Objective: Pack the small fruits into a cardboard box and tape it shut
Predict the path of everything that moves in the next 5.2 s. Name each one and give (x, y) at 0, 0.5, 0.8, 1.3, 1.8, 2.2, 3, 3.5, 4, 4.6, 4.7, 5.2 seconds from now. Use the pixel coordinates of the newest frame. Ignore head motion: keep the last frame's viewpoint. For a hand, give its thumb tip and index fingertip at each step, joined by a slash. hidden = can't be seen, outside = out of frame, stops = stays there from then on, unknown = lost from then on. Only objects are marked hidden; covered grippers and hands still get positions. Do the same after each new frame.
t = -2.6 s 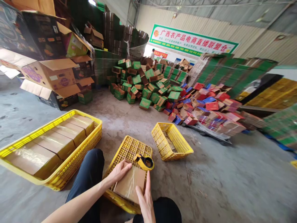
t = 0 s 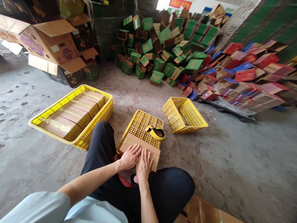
left hand: (138, 158)/(141, 150) (131, 150)/(131, 140) (129, 149)/(131, 141) (130, 150)/(133, 142) (133, 147)/(132, 138) (139, 156)/(142, 148) (136, 158)/(137, 147) (131, 155)/(130, 144) (130, 153)/(132, 144) (140, 160)/(142, 150) (141, 160)/(144, 151) (129, 147)/(132, 139)
right hand: (141, 157)/(143, 150) (147, 160)/(152, 154) (132, 150)/(134, 143) (134, 149)/(135, 142) (151, 160)/(157, 154) (143, 158)/(146, 150) (142, 163)/(148, 156) (143, 164)/(149, 157) (134, 156)/(136, 147) (144, 160)/(148, 153) (143, 159)/(145, 151) (133, 151)/(135, 143)

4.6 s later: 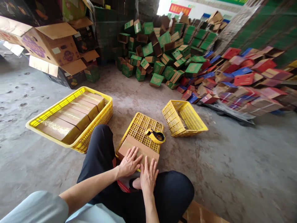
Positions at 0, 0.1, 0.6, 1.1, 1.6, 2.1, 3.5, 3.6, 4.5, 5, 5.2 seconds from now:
small taped brown cardboard box: (139, 154) (139, 154) (140, 155) (140, 156) (142, 157) (143, 151) (147, 153) (147, 152) (147, 154) (147, 155) (148, 157)
left hand: (139, 164)/(141, 154) (140, 164)/(143, 155) (128, 150)/(131, 143) (128, 149)/(127, 139) (132, 146)/(127, 139) (143, 156)/(147, 142) (151, 168)/(153, 149) (151, 172)/(154, 148) (144, 159)/(148, 145) (136, 144)/(140, 143) (136, 149)/(137, 152)
right hand: (143, 164)/(147, 157) (142, 163)/(144, 155) (132, 155)/(134, 147) (152, 160)/(159, 158) (159, 165)/(162, 157) (146, 152)/(145, 142) (154, 154)/(158, 146) (153, 156)/(157, 147) (151, 155)/(155, 144) (155, 158)/(161, 150) (160, 165)/(165, 156)

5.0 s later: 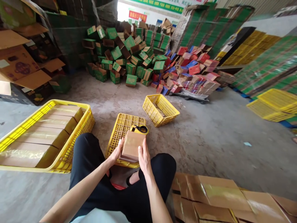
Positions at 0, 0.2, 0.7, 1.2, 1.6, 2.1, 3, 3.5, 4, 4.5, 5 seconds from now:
small taped brown cardboard box: (133, 147) (135, 149) (127, 150) (129, 150) stops
left hand: (121, 140)/(125, 138) (123, 145)/(126, 148) (114, 142)/(111, 142) (118, 143)/(115, 141) (120, 143)/(117, 136) (127, 150)/(127, 141) (126, 150)/(124, 139) (129, 152)/(129, 142) (132, 156)/(132, 145) (128, 152)/(129, 144) (127, 152)/(128, 143)
right hand: (140, 146)/(144, 138) (145, 150)/(149, 142) (148, 153)/(146, 150) (145, 147)/(145, 147) (142, 149)/(144, 144) (143, 120)/(152, 105) (137, 152)/(142, 144) (137, 151)/(140, 145) stops

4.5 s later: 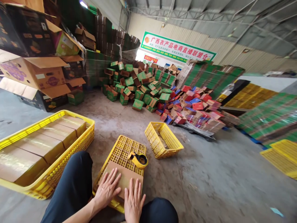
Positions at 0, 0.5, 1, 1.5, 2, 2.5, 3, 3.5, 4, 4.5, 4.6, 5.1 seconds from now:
left hand: (119, 186)/(122, 174) (118, 185)/(121, 173) (115, 178)/(116, 165) (115, 179)/(117, 166) (115, 179)/(117, 167) (116, 183)/(121, 173) (119, 183)/(121, 172) (120, 190)/(122, 176) (111, 180)/(113, 169) (115, 188)/(115, 175) (114, 188)/(115, 174) (109, 178)/(108, 165)
right hand: (127, 188)/(131, 179) (127, 188)/(131, 179) (126, 184)/(131, 176) (122, 183)/(127, 175) (122, 183)/(127, 175) (123, 186)/(126, 176) (127, 188)/(132, 181) (119, 190)/(122, 180) (127, 197)/(133, 187) (111, 189)/(114, 178) (115, 190)/(119, 178) (124, 188)/(132, 180)

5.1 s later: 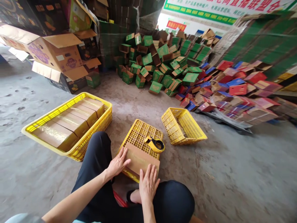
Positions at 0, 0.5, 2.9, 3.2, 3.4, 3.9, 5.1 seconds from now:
small taped brown cardboard box: (141, 162) (141, 163) (142, 168) (148, 170) (141, 167) (137, 158) (135, 159)
left hand: (128, 160)/(127, 148) (126, 153)/(126, 148) (132, 153)/(129, 154) (137, 159)/(138, 150) (141, 179)/(147, 161) (135, 165)/(136, 148) (132, 175)/(139, 160)
right hand: (142, 170)/(150, 164) (123, 160)/(126, 150) (155, 177)/(165, 168) (140, 174)/(158, 164) (135, 172)/(149, 159) (132, 172)/(143, 157) (139, 176)/(143, 163)

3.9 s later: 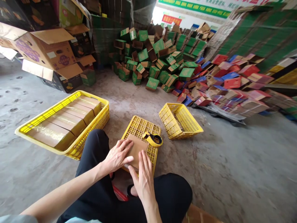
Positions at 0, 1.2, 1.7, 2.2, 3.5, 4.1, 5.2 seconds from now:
small taped brown cardboard box: (135, 152) (134, 154) (130, 153) (124, 151) (137, 156) stops
left hand: (133, 159)/(134, 143) (131, 168)/(138, 155) (129, 158)/(135, 147) (118, 147)/(123, 137) (138, 164)/(138, 152) (130, 160)/(128, 145) (134, 157)/(132, 145)
right hand: (131, 166)/(141, 151) (138, 169)/(141, 157) (138, 168)/(141, 155) unknown

